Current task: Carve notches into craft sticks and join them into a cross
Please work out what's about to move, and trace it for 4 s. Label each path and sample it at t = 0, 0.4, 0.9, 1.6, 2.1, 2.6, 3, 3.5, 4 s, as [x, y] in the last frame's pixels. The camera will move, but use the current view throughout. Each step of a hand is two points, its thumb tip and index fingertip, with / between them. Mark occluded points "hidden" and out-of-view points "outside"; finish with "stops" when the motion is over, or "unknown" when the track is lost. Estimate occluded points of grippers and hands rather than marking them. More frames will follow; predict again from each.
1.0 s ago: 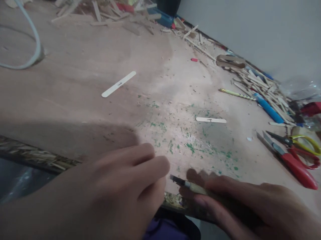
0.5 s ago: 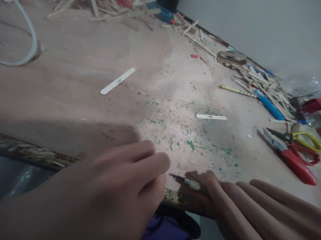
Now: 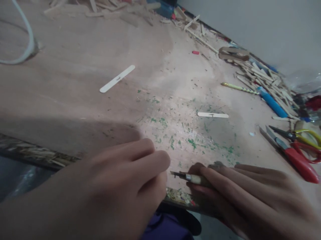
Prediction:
left hand: [146, 177]/[150, 197] [143, 179]/[155, 188] [140, 180]/[158, 184] [155, 187]/[159, 193] [143, 216]/[163, 203] [154, 230]/[172, 205] [139, 216]/[173, 203] [139, 214]/[170, 197] [125, 212]/[166, 205]
right hand: [198, 182]/[188, 178] [203, 184]/[187, 172] [199, 186]/[184, 174] [201, 182]/[186, 185] [203, 183]/[190, 182] [201, 179]/[202, 207] [202, 184]/[195, 200] [201, 179]/[197, 200] [198, 174]/[199, 199]

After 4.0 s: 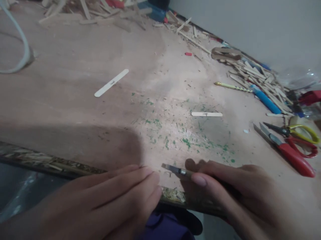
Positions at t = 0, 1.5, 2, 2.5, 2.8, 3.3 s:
left hand: [122, 213]/[162, 205] [132, 158]/[159, 172] [143, 163]/[155, 174] [154, 178]/[159, 177] [157, 177]/[160, 176] [162, 182]/[163, 180]

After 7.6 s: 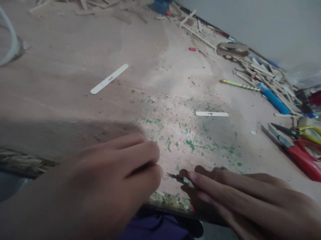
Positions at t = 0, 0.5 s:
right hand: [178, 200]/[167, 172] [203, 183]/[183, 186]

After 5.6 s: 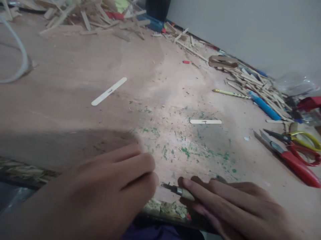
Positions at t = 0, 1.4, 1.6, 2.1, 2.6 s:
craft knife with pale handle and metal collar: [183, 193] [182, 191] [181, 189] [181, 186] [182, 185]
left hand: [135, 178]/[152, 193] [137, 188]/[144, 193] [130, 182]/[144, 190] [129, 173]/[137, 195] [133, 174]/[135, 198]
right hand: [183, 226]/[171, 185] [199, 193]/[176, 183] [202, 194]/[178, 187] [204, 191]/[177, 182] [202, 190]/[175, 184]

